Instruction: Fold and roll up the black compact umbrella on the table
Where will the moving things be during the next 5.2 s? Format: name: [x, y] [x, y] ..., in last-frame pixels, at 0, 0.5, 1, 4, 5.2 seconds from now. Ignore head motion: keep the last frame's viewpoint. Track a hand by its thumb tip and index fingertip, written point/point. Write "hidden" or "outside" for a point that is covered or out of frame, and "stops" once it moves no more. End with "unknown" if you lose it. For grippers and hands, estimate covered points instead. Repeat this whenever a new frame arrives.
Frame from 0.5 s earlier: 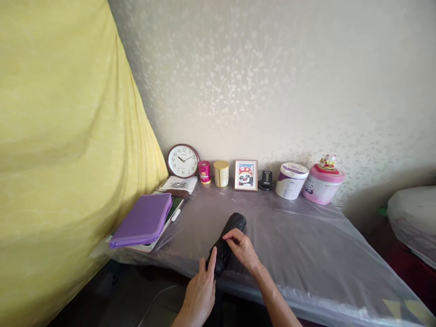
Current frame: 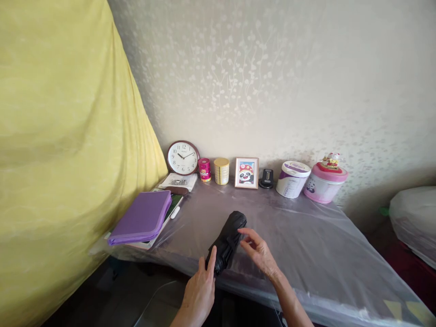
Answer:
black compact umbrella: [228, 242] [228, 242] [229, 241] [236, 224] [245, 238]
left hand: [206, 277]/[214, 248] [208, 277]/[217, 248] [208, 276]/[214, 248] [227, 254]/[226, 244] [227, 265]/[226, 243]
right hand: [243, 242]/[238, 232] [253, 253]/[247, 252] [267, 247]/[263, 246] [254, 238]/[253, 241] [263, 235]/[253, 235]

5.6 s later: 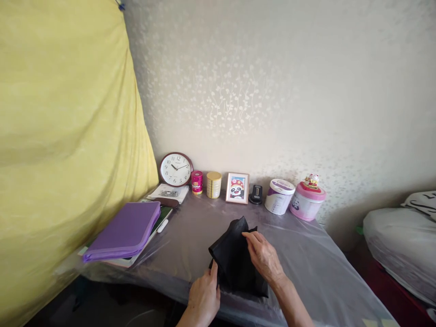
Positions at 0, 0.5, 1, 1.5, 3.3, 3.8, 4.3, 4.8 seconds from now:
left hand: [213, 287]/[216, 259] [212, 287]/[215, 258] [214, 292]/[216, 263] [224, 284]/[231, 257] [219, 288]/[224, 256] [220, 285]/[223, 261] [222, 281]/[222, 260] [226, 278]/[229, 259]
right hand: [252, 242]/[243, 235] [231, 226]/[230, 228] [223, 233]/[222, 234] [224, 234]/[221, 235] [252, 248]/[251, 246] [227, 233]/[227, 231] [224, 235]/[223, 234] [220, 244]/[214, 246]

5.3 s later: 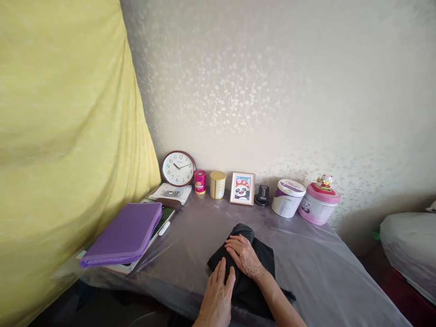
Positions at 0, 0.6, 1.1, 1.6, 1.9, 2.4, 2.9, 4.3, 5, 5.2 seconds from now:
left hand: [222, 291]/[232, 268] [220, 296]/[228, 262] [221, 292]/[227, 262] [221, 293]/[226, 262] [220, 293]/[226, 262] [222, 293]/[225, 267] [233, 285]/[238, 275] [231, 284]/[233, 258] stops
right hand: [229, 248]/[224, 248] [243, 224]/[239, 227] [276, 260]/[273, 260] [262, 257]/[259, 256] [244, 240]/[243, 236] [232, 240]/[236, 232] [225, 244]/[222, 249] [246, 225]/[241, 225] [269, 259]/[267, 259] [262, 257]/[260, 258]

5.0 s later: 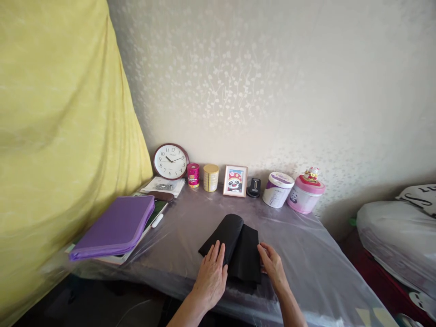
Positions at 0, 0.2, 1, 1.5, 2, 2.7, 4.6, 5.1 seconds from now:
black compact umbrella: [232, 247] [232, 247] [229, 246] [228, 246] [228, 247] [228, 247] [239, 252] [228, 245]
left hand: [224, 265]/[224, 245] [223, 266]/[223, 245] [219, 267]/[222, 251] [230, 269]/[236, 255] [220, 266]/[228, 248] [217, 268]/[220, 246] [208, 276]/[207, 240] [213, 274]/[206, 241]
right hand: [258, 245]/[257, 244] [252, 243]/[250, 244] [225, 226]/[226, 221] [224, 226]/[222, 225] [231, 236]/[225, 230] [233, 219]/[231, 214] unknown

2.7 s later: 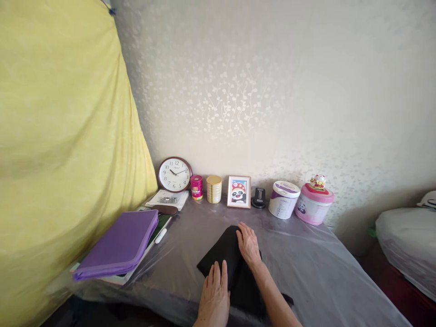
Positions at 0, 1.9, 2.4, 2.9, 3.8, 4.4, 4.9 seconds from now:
black compact umbrella: [233, 264] [244, 271] [232, 262] [238, 266] [235, 268] [232, 267] [231, 265]
left hand: [222, 289]/[225, 263] [211, 299]/[210, 257] [218, 296]/[210, 258] [215, 299]/[214, 260] [216, 303]/[216, 262] [211, 296]/[209, 273] [222, 295]/[225, 267]

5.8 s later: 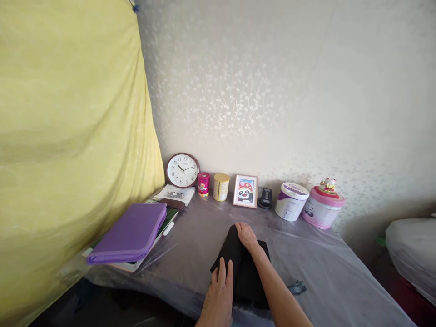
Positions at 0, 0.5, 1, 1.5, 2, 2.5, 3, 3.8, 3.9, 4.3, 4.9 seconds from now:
left hand: [217, 311]/[230, 262] [218, 304]/[229, 263] [218, 306]/[228, 262] [219, 309]/[226, 274] [220, 296]/[218, 269] [230, 279]/[235, 273] [225, 288]/[229, 264] [226, 283]/[226, 262] [227, 284]/[227, 261] [228, 289]/[225, 261] [221, 300]/[222, 274]
right hand: [238, 225]/[235, 226] [269, 250]/[267, 253] [257, 251]/[257, 258] unknown

